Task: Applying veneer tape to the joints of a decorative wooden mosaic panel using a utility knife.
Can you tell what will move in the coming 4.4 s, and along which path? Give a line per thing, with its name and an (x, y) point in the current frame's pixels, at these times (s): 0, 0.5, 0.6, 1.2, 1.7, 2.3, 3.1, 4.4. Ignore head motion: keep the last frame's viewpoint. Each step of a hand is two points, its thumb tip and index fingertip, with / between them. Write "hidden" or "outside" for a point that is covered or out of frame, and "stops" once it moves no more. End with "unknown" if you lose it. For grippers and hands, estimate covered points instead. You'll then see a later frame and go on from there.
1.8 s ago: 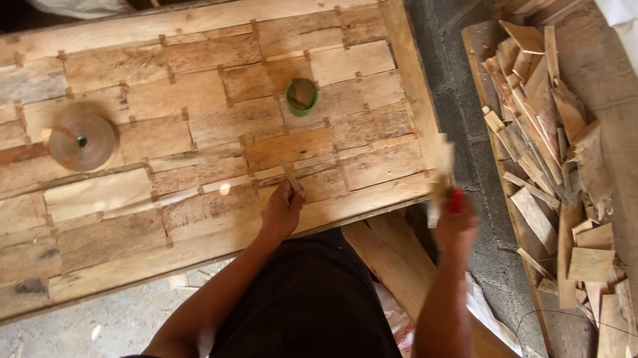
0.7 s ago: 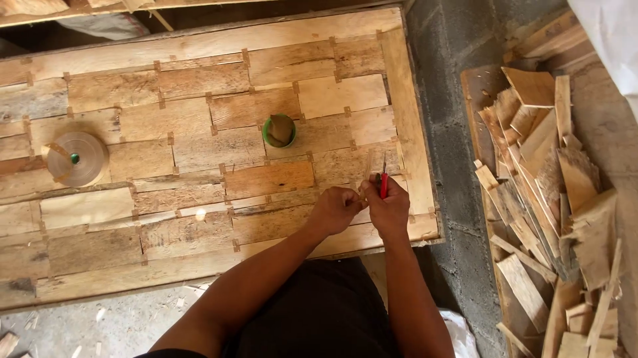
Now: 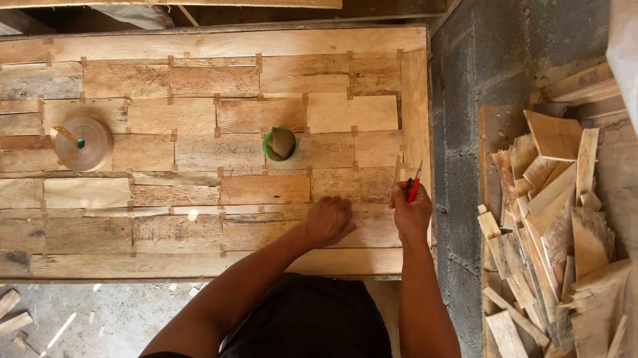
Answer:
red utility knife: (414, 188) (417, 140) (414, 133) (413, 125) (414, 127) (430, 134) (444, 137) (437, 131)
small thin veneer sliver: (396, 182) (401, 131) (399, 124) (398, 117) (397, 118) (397, 119) stops
left hand: (355, 227)/(345, 221) (385, 171)/(383, 137) (386, 171)/(383, 136) (379, 140)/(391, 126) (383, 133)/(398, 120) (383, 133)/(397, 120) (382, 133)/(396, 119) (388, 130)/(385, 131)
right hand: (394, 186)/(395, 185) (403, 143)/(408, 139) (401, 137)/(405, 135) (400, 130)/(404, 129) (403, 132)/(404, 132) (420, 135)/(425, 131) (422, 137)/(421, 137) (427, 134)/(420, 133)

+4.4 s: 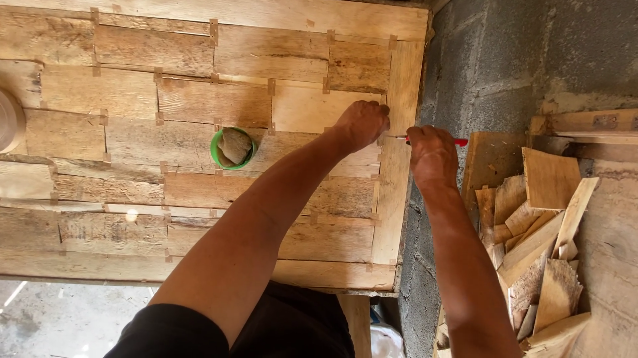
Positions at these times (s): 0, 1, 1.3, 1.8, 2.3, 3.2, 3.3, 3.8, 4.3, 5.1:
red utility knife: (431, 140) (397, 131) (368, 112) (360, 134) (354, 137) (347, 139) (346, 138) (349, 145) (334, 216) (318, 226)
small thin veneer sliver: (383, 116) (352, 104) (353, 120) (350, 117) (353, 117) (354, 118) (353, 117) (356, 116) (361, 121) (326, 167)
left hand: (377, 127)/(373, 128) (349, 108)/(354, 99) (340, 129)/(347, 116) (344, 143)/(342, 115) (340, 146)/(346, 118) (344, 144)/(346, 115) (344, 144)/(346, 115) (340, 142)/(344, 114) (348, 123)/(349, 119) (319, 170)/(319, 169)
right hand: (419, 141)/(411, 139) (385, 140)/(395, 141) (359, 124)/(372, 117) (357, 147)/(365, 128) (352, 151)/(365, 127) (350, 145)/(358, 128) (351, 148)/(359, 127) (353, 159)/(362, 134) (335, 220)/(341, 212) (390, 149)/(395, 139)

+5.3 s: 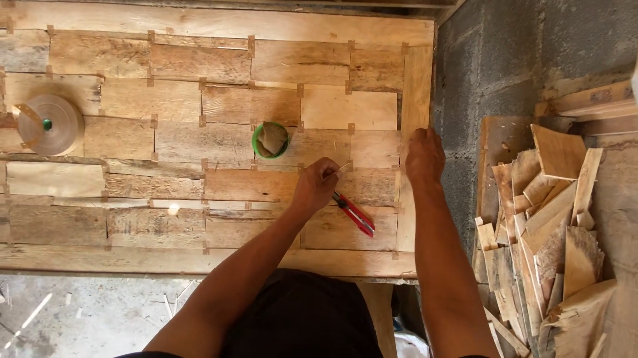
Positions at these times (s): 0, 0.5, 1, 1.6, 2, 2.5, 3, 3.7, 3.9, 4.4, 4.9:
small thin veneer sliver: (342, 167) (351, 201) (340, 206) (329, 202) (346, 186) (390, 152) (400, 110) stops
left hand: (339, 173)/(336, 173) (350, 205)/(348, 203) (337, 221)/(337, 219) (324, 203)/(333, 197) (341, 172)/(342, 167) (373, 138)/(375, 126) (374, 130)/(383, 115) (382, 125)/(400, 109) stops
right hand: (413, 143)/(414, 140) (379, 186)/(376, 196) (345, 206)/(340, 221) (352, 220)/(358, 228) (344, 207)/(349, 196) (385, 165)/(389, 157) (399, 123)/(403, 122) (399, 122)/(401, 120) (397, 124)/(399, 122) (399, 129)/(400, 120) (415, 140)/(409, 123)

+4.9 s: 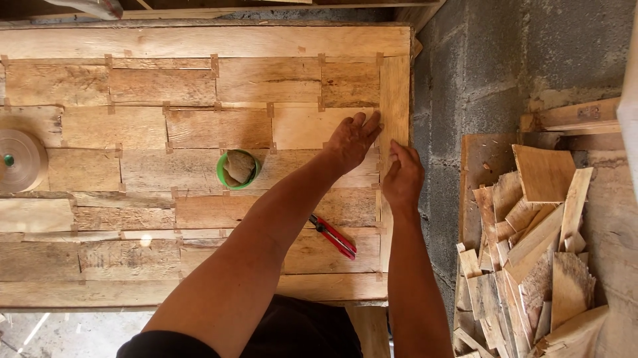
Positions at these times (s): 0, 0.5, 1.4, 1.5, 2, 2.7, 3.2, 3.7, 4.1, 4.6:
red utility knife: (333, 236) (333, 236) (313, 229) (314, 231) (257, 283) (232, 277) (230, 270) (177, 258) (145, 245) (110, 211)
roll of brown veneer tape: (13, 160) (13, 160) (13, 160) (13, 160) (19, 137) (150, 136) (148, 148) (153, 145) (154, 147) (160, 145)
left hand: (360, 144)/(381, 124) (359, 143)/(381, 122) (122, 235)/(124, 236) (78, 222)/(79, 222) (43, 165)/(6, 144) (141, 164)/(135, 133) (100, 162)/(102, 160) (129, 173)/(133, 169) (120, 174)/(120, 164) (115, 204)/(116, 181)
right hand: (397, 159)/(390, 142) (366, 220)/(366, 209) (318, 243)/(320, 233) (316, 247)/(321, 237) (253, 293)/(264, 287) (229, 290)/(240, 283) (227, 285)/(237, 278) (178, 274)/(184, 267) (144, 256)/(150, 248) (123, 216)/(120, 207)

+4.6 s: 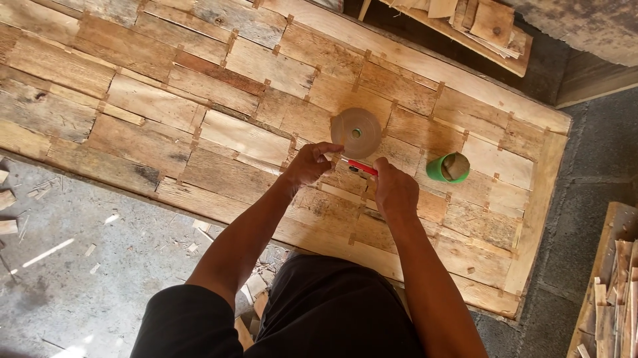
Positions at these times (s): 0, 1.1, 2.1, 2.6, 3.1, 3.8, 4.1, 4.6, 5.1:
red utility knife: (363, 168) (361, 177) (381, 207) (398, 214) (392, 215) (415, 220) stops
short piece of brown tape: hidden (328, 157) (351, 194) (369, 202) (374, 204) (421, 212) (436, 213) (458, 189) (461, 173)
left hand: (335, 163)/(342, 147) (324, 165)/(330, 146) (352, 201)/(355, 190) (368, 206)/(374, 196) (375, 207)/(380, 193) (414, 211)/(413, 208) (433, 208)/(427, 204) (444, 187)/(440, 190) (466, 174)/(438, 169)
right hand: (375, 175)/(379, 168) (373, 186)/(377, 175) (390, 214)/(395, 207) (408, 223)/(414, 219) (405, 226)/(407, 219) (431, 218)/(434, 203) (452, 216)/(449, 211) (472, 191)/(470, 191) (466, 173)/(464, 178)

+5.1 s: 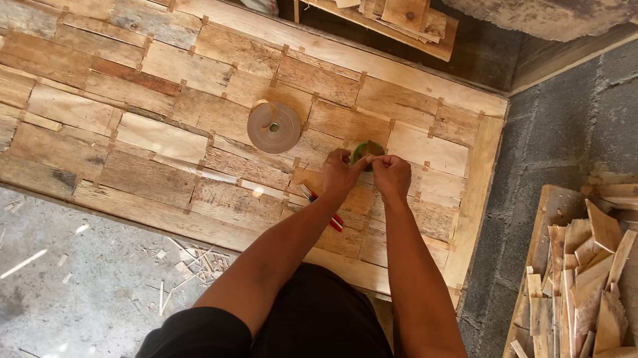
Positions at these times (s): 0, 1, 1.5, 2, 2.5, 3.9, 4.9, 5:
left hand: (371, 159)/(349, 157) (368, 156)/(346, 153) (365, 156)/(348, 153) (364, 155)/(347, 155) (356, 151)/(347, 156) (363, 153)/(346, 155) (346, 149)/(339, 163) (343, 152)/(335, 166)
right hand: (373, 158)/(374, 164) (377, 158)/(378, 162) (371, 150)/(383, 157) (384, 152)/(387, 149) (374, 155)/(378, 153) (375, 151)/(381, 153) (369, 158)/(375, 152) (368, 159)/(373, 155)

